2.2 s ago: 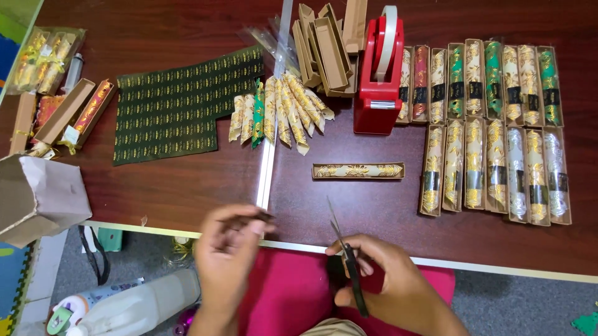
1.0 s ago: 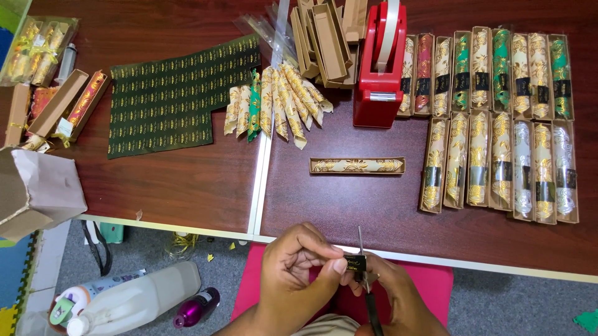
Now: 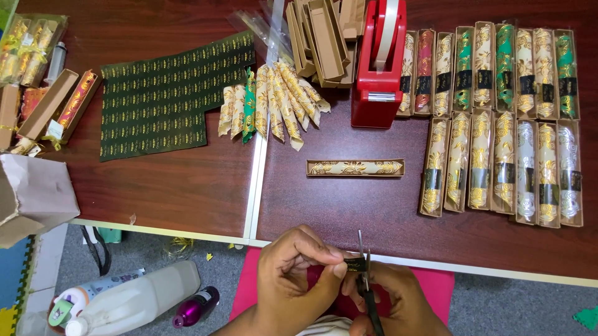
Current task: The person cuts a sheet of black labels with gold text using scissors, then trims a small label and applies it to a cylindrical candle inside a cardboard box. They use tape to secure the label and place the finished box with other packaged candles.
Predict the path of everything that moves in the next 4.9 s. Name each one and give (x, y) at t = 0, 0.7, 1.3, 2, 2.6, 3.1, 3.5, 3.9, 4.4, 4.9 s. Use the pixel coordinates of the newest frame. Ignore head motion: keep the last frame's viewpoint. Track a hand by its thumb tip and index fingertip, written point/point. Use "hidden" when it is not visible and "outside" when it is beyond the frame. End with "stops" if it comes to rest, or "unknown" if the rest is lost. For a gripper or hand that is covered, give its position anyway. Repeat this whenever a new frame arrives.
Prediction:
scissors with black and pink handles: (365, 277) (361, 272) (344, 236) (291, 208) (262, 204) stops
small black label with gold text: (354, 264) (350, 256) (295, 227) (313, 232) (289, 226) (347, 239) (373, 249) (371, 250) (370, 277) (373, 262)
left hand: (345, 261)/(333, 263) (337, 252)/(327, 254) (284, 231)/(278, 231) (301, 235)/(301, 222) (276, 232)/(273, 220) (337, 233)/(348, 224) (360, 243)/(362, 211) (360, 244)/(356, 224) (372, 267)/(365, 237) (380, 288)/(373, 246)
right hand: (358, 331)/(351, 300) (342, 319)/(348, 293) (367, 268)/(375, 254) (313, 237)/(319, 229) (294, 233)/(284, 218) (376, 289)/(355, 268) (387, 268)/(380, 244) (383, 289)/(378, 250) (377, 277)/(368, 256) (377, 264)/(368, 248)

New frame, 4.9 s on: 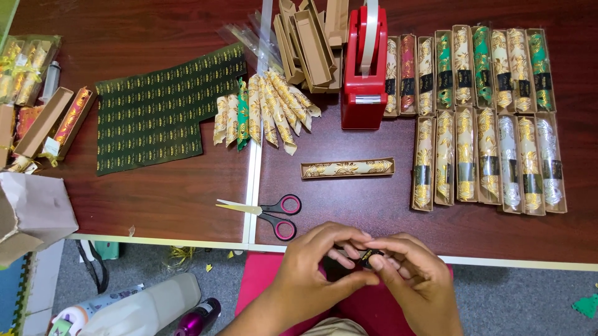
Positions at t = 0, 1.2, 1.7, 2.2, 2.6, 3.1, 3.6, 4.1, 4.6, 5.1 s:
small black label with gold text: (369, 258) (352, 227) (339, 204) (332, 171) stops
left hand: (377, 281)/(368, 242) (342, 227)/(345, 216) (329, 197)/(331, 187) (323, 164)/(323, 153) (321, 167)/(322, 154) (316, 169)/(322, 159) (316, 174)/(327, 158) (324, 164)/(323, 152) stops
right hand: (374, 260)/(364, 245) (352, 236)/(355, 219) (341, 208)/(341, 188) (342, 175)/(342, 159) (338, 177)/(336, 162) (353, 173)/(342, 165) (359, 176)/(345, 168) (353, 174)/(349, 164) stops

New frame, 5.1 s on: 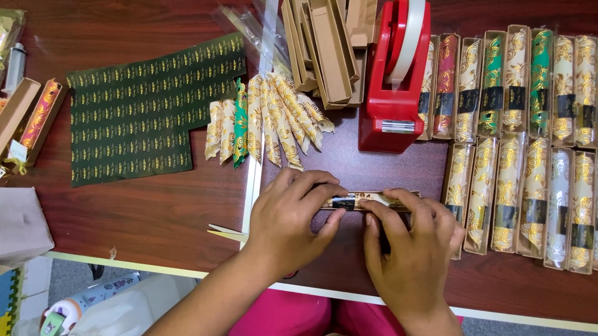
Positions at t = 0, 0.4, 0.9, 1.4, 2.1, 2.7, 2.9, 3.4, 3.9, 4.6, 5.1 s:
left hand: (341, 207)/(343, 190) (337, 218)/(346, 215) (362, 335)/(360, 325) (363, 328)/(352, 313) (369, 323)/(346, 310) (368, 324)/(344, 304) (367, 323)/(348, 309) (367, 330)/(349, 317) (368, 334)/(349, 305) (246, 9)/(252, 10) (257, 32)/(257, 15)
right hand: (371, 214)/(368, 202) (367, 231)/(353, 223) (356, 328)/(343, 284) (343, 311)/(320, 286) (344, 306)/(318, 286) (353, 306)/(318, 291) (352, 329)/(318, 285) outside/(312, 291) outside/(321, 294) (354, 257)/(356, 250) (359, 261)/(349, 251)

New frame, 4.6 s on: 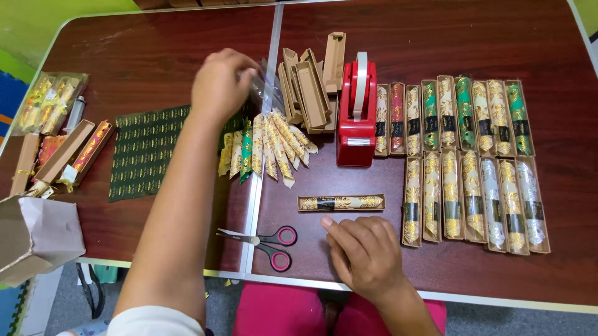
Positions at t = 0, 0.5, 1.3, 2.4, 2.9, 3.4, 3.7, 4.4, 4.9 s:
clear plastic strip: hidden (266, 91) (281, 182) (324, 258) (317, 246) (302, 241) (274, 241) (284, 214) (261, 208)
left hand: (254, 70)/(257, 71) (261, 85)/(261, 75) (283, 180)/(286, 177) (330, 265)/(322, 260) (308, 250)/(295, 247) (290, 251)/(274, 223) (281, 250)/(271, 239) (309, 242)/(298, 221) (268, 218)/(252, 207)
right hand: (331, 234)/(328, 221) (334, 236)/(324, 224) (342, 234)/(342, 220) (327, 267)/(333, 253) (313, 257)/(325, 235) (322, 247)/(333, 235) (331, 239)/(345, 228) (325, 263)/(345, 237) (333, 224)/(331, 211)

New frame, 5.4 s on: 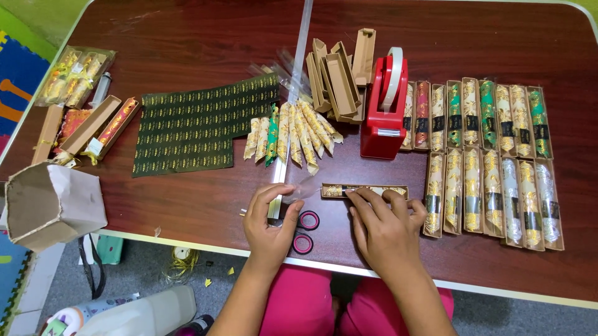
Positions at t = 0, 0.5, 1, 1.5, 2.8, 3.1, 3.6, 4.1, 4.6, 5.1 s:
clear plastic strip: (302, 190) (304, 191) (358, 191) (371, 186) (364, 183) (364, 183) (367, 193) (378, 175) stops
left hand: (298, 202)/(290, 190) (298, 202)/(291, 190) (328, 208)/(329, 193) (352, 195)/(350, 189) (340, 189)/(347, 181) (341, 189)/(347, 181) (355, 209)/(351, 183) (359, 217)/(353, 185) stops
right hand: (354, 208)/(350, 192) (356, 208)/(352, 192) (424, 211)/(437, 189) (391, 198)/(393, 183) (385, 188)/(385, 178) (385, 188)/(383, 177) (389, 198)/(385, 190) (423, 188)/(423, 176) stops

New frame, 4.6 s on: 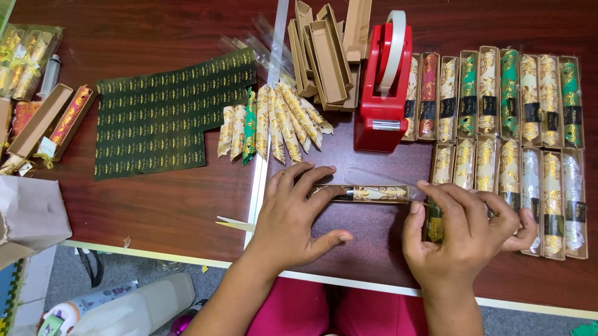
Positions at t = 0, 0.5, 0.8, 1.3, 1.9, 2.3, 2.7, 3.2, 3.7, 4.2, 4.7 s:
clear plastic strip: (374, 185) (374, 185) (362, 191) (356, 191) stops
left hand: (352, 236)/(342, 191) (352, 234)/(341, 190) (317, 203)/(318, 177) (325, 200)/(332, 188) (327, 200)/(333, 190) stops
right hand: (422, 198)/(423, 187) (422, 198)/(425, 186) (399, 200)/(403, 188) (386, 198)/(382, 185) (383, 196)/(383, 184) (383, 198)/(380, 186) (383, 198)/(378, 187) (381, 199)/(379, 188) (384, 198)/(378, 188) (383, 198)/(378, 189) (382, 195)/(384, 190)

